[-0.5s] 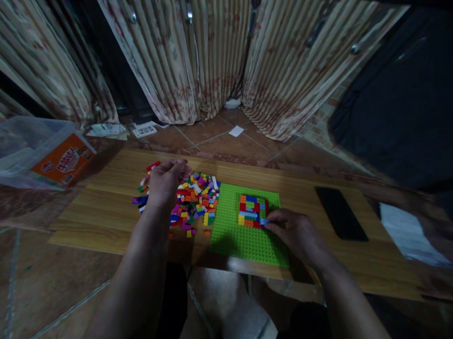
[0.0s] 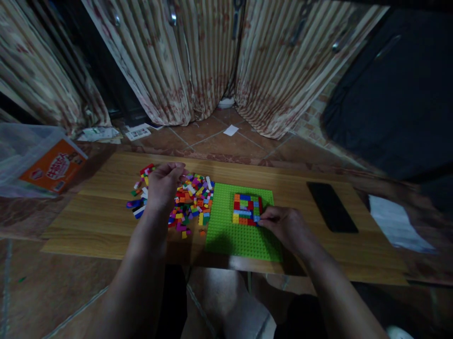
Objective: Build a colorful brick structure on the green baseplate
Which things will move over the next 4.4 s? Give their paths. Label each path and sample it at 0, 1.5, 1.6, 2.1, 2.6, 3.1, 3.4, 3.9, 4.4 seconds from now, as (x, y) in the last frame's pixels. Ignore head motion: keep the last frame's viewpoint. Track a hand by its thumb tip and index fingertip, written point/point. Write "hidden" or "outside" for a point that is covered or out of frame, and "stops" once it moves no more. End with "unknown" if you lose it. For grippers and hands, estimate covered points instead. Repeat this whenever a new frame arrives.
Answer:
left hand: (184, 168)/(184, 168) (259, 215)/(247, 194) (260, 216)/(248, 194) (215, 174)/(214, 169) (197, 168)/(199, 165) (204, 172)/(206, 169) (203, 170)/(205, 166) (63, 149)/(65, 145) (73, 152)/(68, 146)
right hand: (259, 221)/(260, 224) (260, 216)/(265, 228) (260, 216)/(267, 229) (261, 203)/(260, 214) (220, 217)/(215, 220) (215, 221)/(210, 224) (204, 222)/(199, 227) (136, 234)/(132, 224) (140, 228)/(139, 230)

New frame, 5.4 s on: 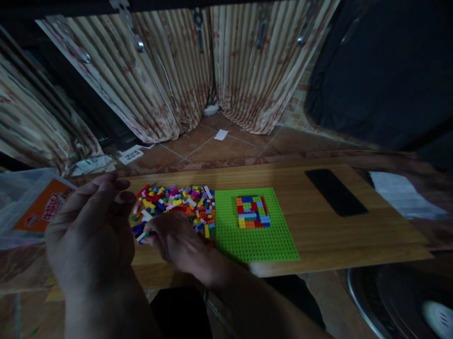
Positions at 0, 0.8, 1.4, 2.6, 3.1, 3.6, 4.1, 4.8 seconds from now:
dark green brick: (150, 233) (248, 218) (254, 219) hidden (253, 221) stops
right hand: (144, 239)/(145, 236) (254, 218)/(248, 217) (266, 208)/(261, 209) (257, 215)/(262, 214) (274, 196)/(271, 203) (258, 201)/(258, 201) (251, 213)/(263, 209) (252, 212)/(264, 210)

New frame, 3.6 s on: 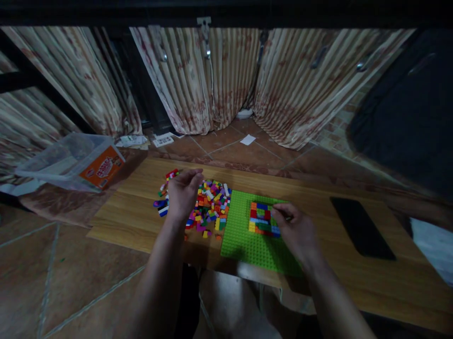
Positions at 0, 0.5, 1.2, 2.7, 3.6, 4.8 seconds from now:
small orange brick: (218, 237) (218, 237) (218, 237) (223, 235) (265, 215) (268, 214)
right hand: (273, 210)/(273, 210) (263, 219)/(275, 219) (264, 219)/(276, 221) (224, 233)/(220, 236) (268, 219)/(263, 220) (270, 213)/(268, 214)

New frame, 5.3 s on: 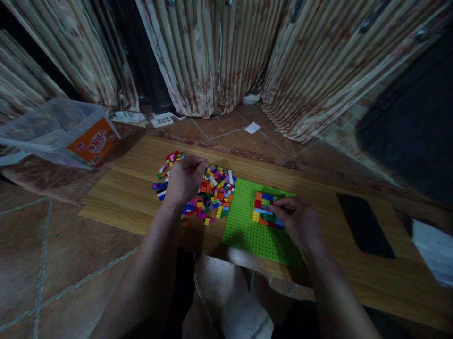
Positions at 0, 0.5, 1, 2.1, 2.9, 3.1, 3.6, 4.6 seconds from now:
small yellow brick: (207, 221) (207, 221) (207, 221) (207, 221) (208, 219) (227, 200) (247, 194) (254, 192)
left hand: (205, 166)/(209, 166) (206, 166)/(210, 166) (205, 166)/(209, 166) (207, 166)/(211, 167) (208, 166)/(211, 167) (227, 180)/(227, 184) (251, 197)/(250, 199) (259, 197)/(256, 195)
right hand: (272, 205)/(274, 207) (270, 204)/(273, 209) (273, 203)/(274, 207) (272, 202)/(272, 206) (215, 218)/(211, 220) (233, 205)/(229, 203) (250, 198)/(249, 196) (273, 195)/(268, 195)

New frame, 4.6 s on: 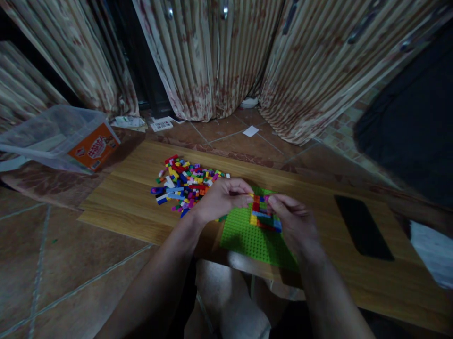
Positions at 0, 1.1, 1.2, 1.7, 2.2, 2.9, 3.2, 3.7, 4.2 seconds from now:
small yellow brick: (252, 196) (239, 185) (240, 186) (240, 186) (238, 186) (238, 187) (238, 186) (240, 189) (244, 191)
left hand: (256, 201)/(253, 198) (243, 190)/(242, 188) (243, 190)/(243, 188) (243, 191)/(243, 188) (242, 189)/(241, 189) (241, 190)/(242, 189) (241, 190)/(241, 189) (241, 192)/(243, 190) (246, 196)/(247, 194)
right hand: (270, 198)/(266, 198) (274, 214)/(272, 216) (274, 213)/(271, 217) (274, 212)/(268, 215) (275, 213)/(269, 217) (275, 213)/(273, 214) stops

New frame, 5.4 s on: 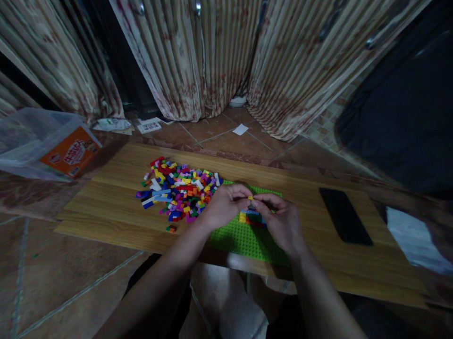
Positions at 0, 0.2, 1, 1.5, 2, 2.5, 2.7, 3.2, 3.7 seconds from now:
small yellow brick: (251, 198) (253, 198) (248, 215) stops
left hand: (253, 204)/(254, 201) (255, 203)/(257, 201) (239, 200)/(241, 199) (244, 214)/(244, 201) (244, 214)/(244, 201) (242, 214)/(244, 199) (241, 212)/(244, 199) (204, 197)/(208, 196) (209, 198)/(209, 200)
right hand: (255, 202)/(252, 200) (255, 201)/(253, 200) (249, 217)/(245, 214) (249, 218)/(246, 215) (250, 218)/(246, 217) (249, 217)/(246, 218) (249, 217)/(246, 219) (255, 208)/(253, 208) (263, 201)/(260, 202)

